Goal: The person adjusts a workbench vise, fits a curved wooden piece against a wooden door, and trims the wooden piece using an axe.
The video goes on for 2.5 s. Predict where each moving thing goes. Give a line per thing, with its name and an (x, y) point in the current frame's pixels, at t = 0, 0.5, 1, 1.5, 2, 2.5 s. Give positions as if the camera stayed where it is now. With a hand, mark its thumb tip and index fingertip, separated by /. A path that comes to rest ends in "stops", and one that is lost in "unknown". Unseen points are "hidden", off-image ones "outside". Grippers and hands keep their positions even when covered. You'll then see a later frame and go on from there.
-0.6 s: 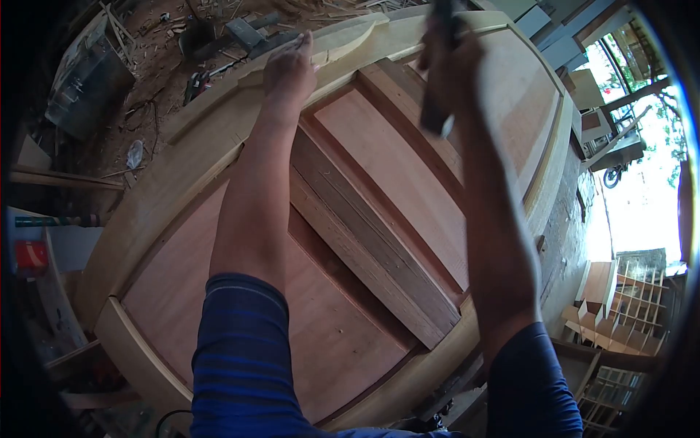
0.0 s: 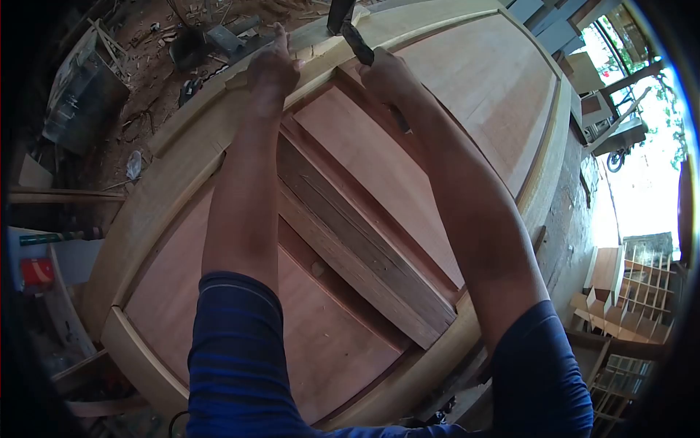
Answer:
axe with dark handle: (362, 51) (383, 57) (393, 130) (421, 328) (371, 368) (367, 376)
curved pale wooden piece: (307, 55) (302, 53) (311, 50) (253, 127) (282, 346) (319, 388)
left hand: (300, 59)/(274, 24) (294, 61)/(276, 28) (284, 74)/(268, 38) (237, 182)/(206, 136) (280, 381)/(249, 370) (327, 410)/(309, 401)
right hand: (356, 60)/(370, 67) (361, 38)/(373, 38) (392, 155)/(400, 156) (408, 382)/(412, 373) (367, 427)/(379, 402) outside/(449, 431)

